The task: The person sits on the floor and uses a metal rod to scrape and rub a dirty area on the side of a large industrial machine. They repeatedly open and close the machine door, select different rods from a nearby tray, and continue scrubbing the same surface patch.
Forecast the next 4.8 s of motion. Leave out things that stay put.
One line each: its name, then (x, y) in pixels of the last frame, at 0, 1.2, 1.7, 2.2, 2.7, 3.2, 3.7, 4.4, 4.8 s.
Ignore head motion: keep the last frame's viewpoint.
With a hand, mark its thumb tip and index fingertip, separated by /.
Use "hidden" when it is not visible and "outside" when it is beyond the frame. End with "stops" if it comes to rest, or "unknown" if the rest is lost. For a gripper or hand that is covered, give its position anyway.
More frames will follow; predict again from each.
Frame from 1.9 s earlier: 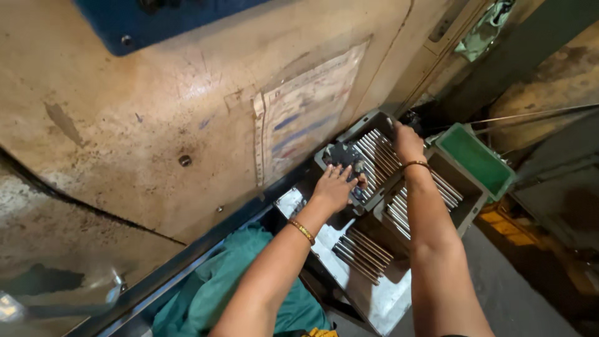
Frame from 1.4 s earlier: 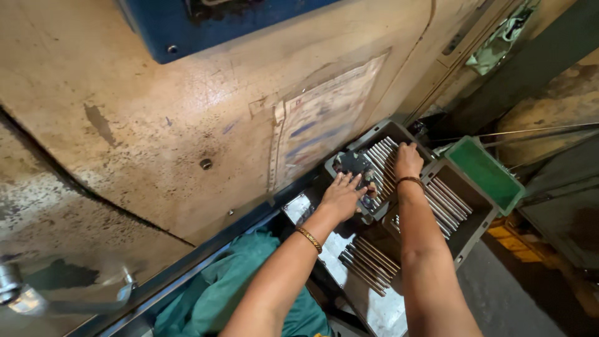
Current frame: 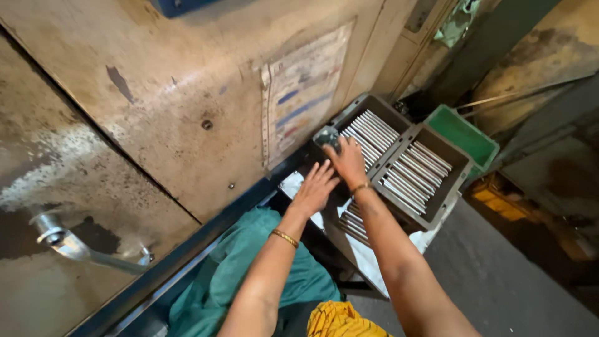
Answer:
dark patterned rag: (328, 139) (335, 156) stops
dull steel rod: hidden hidden (346, 198) (347, 201) (337, 195) (312, 192) (201, 246) (15, 241) (38, 221)
left hand: (323, 188)/(337, 177) (327, 222)/(329, 219) (327, 223)/(329, 220) (330, 215)/(331, 208) (327, 220)/(322, 208) (302, 227)/(298, 214) (153, 305)/(174, 272) (25, 226)/outside (35, 221)/outside
right hand: (324, 147)/(336, 139) (332, 204)/(336, 184) (345, 216)/(341, 208) (362, 193)/(362, 183) (353, 173)/(354, 163) (323, 180)/(326, 160) (227, 228)/(203, 236) outside (9, 236)/(12, 200)

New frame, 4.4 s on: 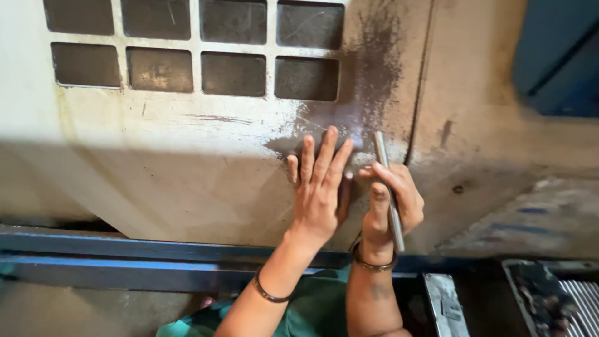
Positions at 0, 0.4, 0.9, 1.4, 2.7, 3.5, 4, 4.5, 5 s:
dull steel rod: (389, 192) (387, 185) (381, 186) (376, 187) (369, 193) (367, 193) (368, 191) (368, 191) (371, 195)
left hand: (347, 176)/(348, 142) (347, 175)/(348, 140) (346, 178)/(352, 148) (339, 182)/(346, 153) stops
right hand: (376, 186)/(378, 163) (372, 183)/(378, 162) (371, 181)/(375, 165) (367, 184)/(370, 167) (361, 190)/(360, 172) (360, 188)/(357, 174) (359, 189)/(357, 174) (359, 186)/(357, 172) (362, 194)/(362, 176)

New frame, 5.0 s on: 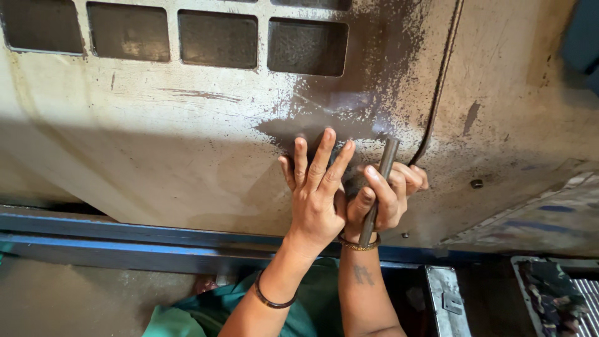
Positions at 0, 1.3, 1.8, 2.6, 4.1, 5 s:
right hand: (367, 192)/(368, 170) (359, 214)/(389, 170) (358, 216)/(403, 166) (358, 201)/(378, 148) (359, 207)/(363, 157) (359, 203)/(363, 159)

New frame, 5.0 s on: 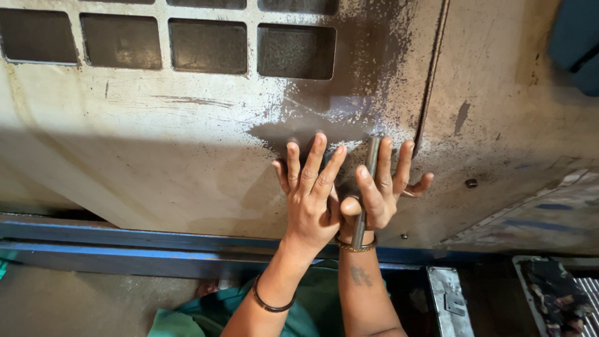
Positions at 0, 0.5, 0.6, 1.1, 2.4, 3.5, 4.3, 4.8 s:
right hand: (351, 206)/(355, 163) (351, 211)/(355, 165) (350, 203)/(354, 163) (349, 209)/(356, 163) (346, 224)/(353, 172) (348, 211)/(352, 164) stops

